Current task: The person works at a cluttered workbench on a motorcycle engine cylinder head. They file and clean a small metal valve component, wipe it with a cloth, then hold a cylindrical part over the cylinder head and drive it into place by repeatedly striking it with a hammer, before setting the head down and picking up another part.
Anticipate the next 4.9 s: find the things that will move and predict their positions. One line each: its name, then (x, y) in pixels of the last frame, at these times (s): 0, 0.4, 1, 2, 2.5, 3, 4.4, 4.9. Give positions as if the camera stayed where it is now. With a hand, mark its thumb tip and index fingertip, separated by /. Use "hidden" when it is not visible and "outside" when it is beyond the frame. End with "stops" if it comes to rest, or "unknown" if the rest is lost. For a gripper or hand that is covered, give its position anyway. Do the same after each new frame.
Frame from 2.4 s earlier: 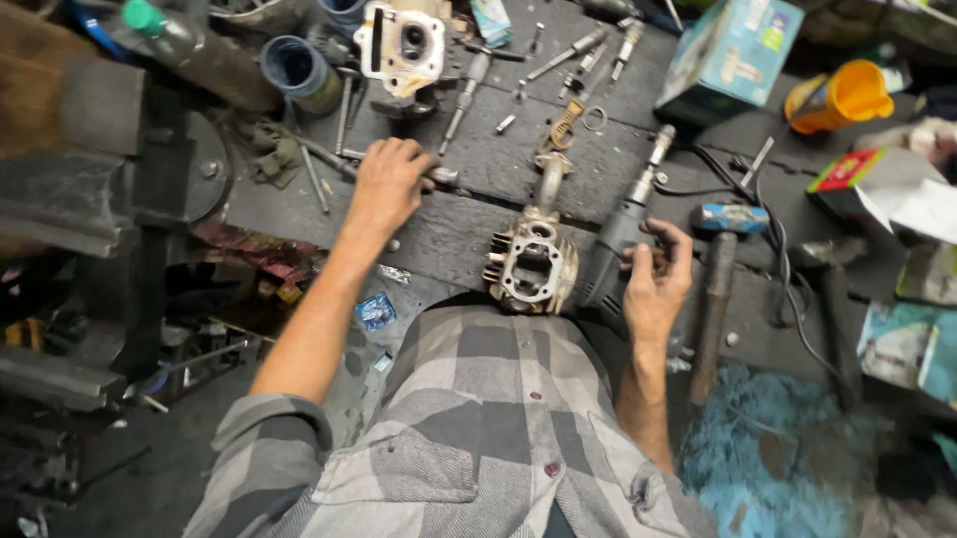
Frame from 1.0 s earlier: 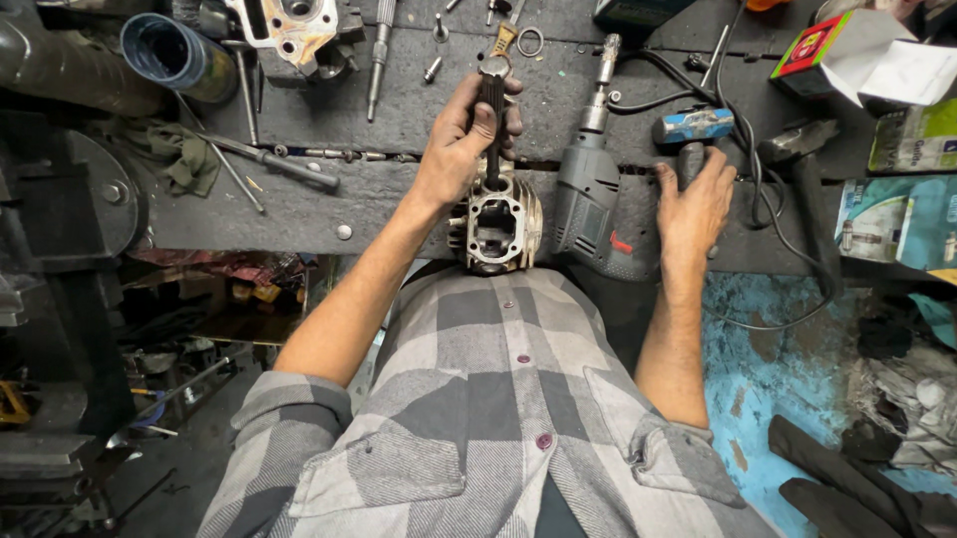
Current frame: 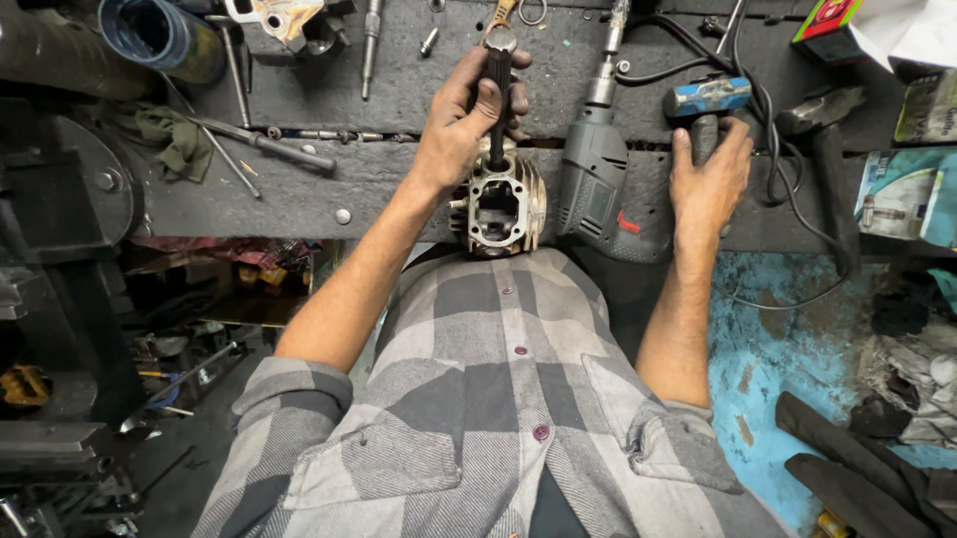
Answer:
blue-headed hammer: (706, 146) (707, 149) (707, 149) (684, 137) (726, 118) (675, 139) hidden (719, 79)
left hand: (493, 85)/(523, 60) (497, 86)/(528, 61) (505, 90)/(530, 73) (543, 94)/(530, 120) (553, 114)/(540, 122) (546, 121)/(542, 126) (545, 111)/(535, 123) (545, 107)/(525, 129)
right hand: (677, 133)/(724, 122) (679, 135)/(724, 123) (681, 135)/(722, 125) (654, 47)/(632, 72) (645, 25)/(634, 64) (592, 45)/(596, 72) unknown

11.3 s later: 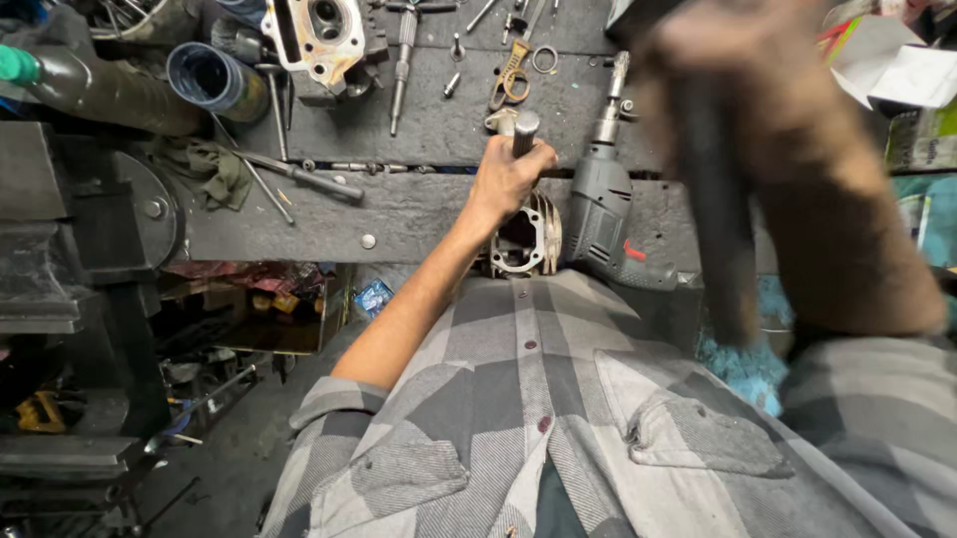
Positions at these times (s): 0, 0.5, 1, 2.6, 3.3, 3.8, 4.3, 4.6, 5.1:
blue-headed hammer: (706, 134) (649, 178) hidden (641, 138) (692, 122) (732, 110) (647, 190) (739, 125) (636, 205)
right hand: (684, 37)/(667, 83) (582, 113)/(603, 144) unknown

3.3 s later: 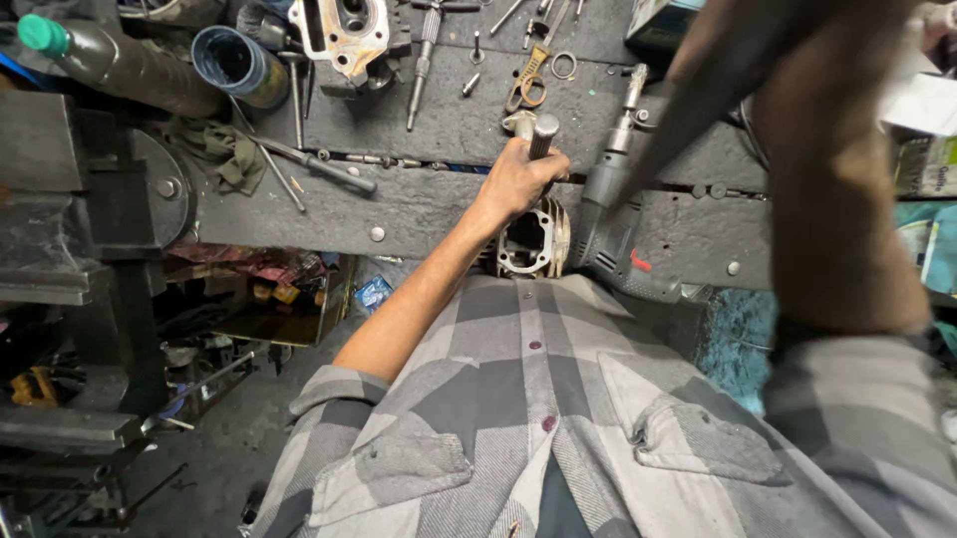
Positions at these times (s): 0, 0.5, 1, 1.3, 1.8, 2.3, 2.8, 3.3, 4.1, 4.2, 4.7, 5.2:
finned cylinder head with intake pipe: (529, 239) (529, 239) (529, 239) (529, 239) (529, 239) (529, 239) (529, 239) (522, 167) (503, 143) (505, 143) (503, 151) (484, 165)
knurled steel punch: (540, 146) (537, 144) (536, 146) (536, 147) (534, 146) (450, 65) (431, 55) stops
blue-headed hammer: (726, 129) (765, 119) (667, 197) (772, 134) (663, 207) (700, 229) (699, 180) (722, 135) stops
left hand: (562, 162)/(550, 179) (561, 164)/(554, 178) (558, 164)/(550, 180) (557, 163)/(552, 178) (560, 164)/(551, 181) (476, 74)/(458, 90) (497, 105)/(479, 83) (525, 93)/(485, 70) (460, 250)/(454, 223) (461, 254)/(454, 221) (453, 205)/(445, 187) (453, 212)/(459, 201)

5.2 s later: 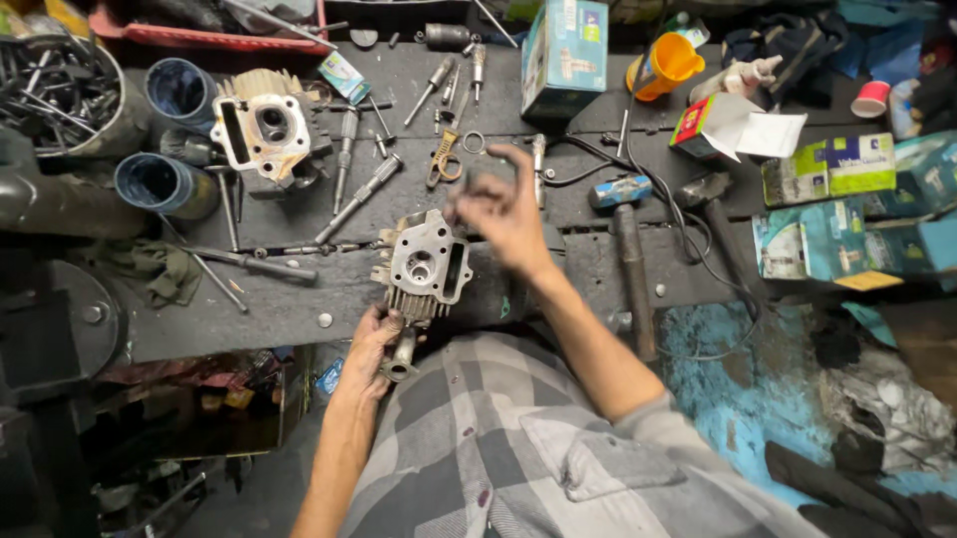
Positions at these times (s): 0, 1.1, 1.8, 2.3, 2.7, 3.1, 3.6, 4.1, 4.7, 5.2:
finned cylinder head with intake pipe: (423, 269) (436, 262) (439, 266) (435, 258) (433, 243) (424, 239) stops
small engine valve: hidden (440, 260) (438, 261) (437, 263) (499, 128) (515, 106) hidden hidden hidden hidden
left hand: (402, 312)/(406, 298) (418, 304)/(415, 294) (420, 308)/(418, 297) (418, 302)/(421, 293) (379, 255)/(355, 250) (307, 255)/(298, 252) (273, 308)/(266, 309) (294, 345)/(289, 345) (308, 322)/(307, 318) (308, 323)/(296, 327)
right hand: (462, 205)/(484, 164) (440, 268)/(438, 246) (437, 263)/(439, 247) (435, 273)/(426, 253) (506, 130)/(508, 121) (530, 105)/(536, 95) (531, 216)/(531, 201) (531, 272)/(532, 259) (551, 234)/(556, 223) (419, 297)/(414, 287)

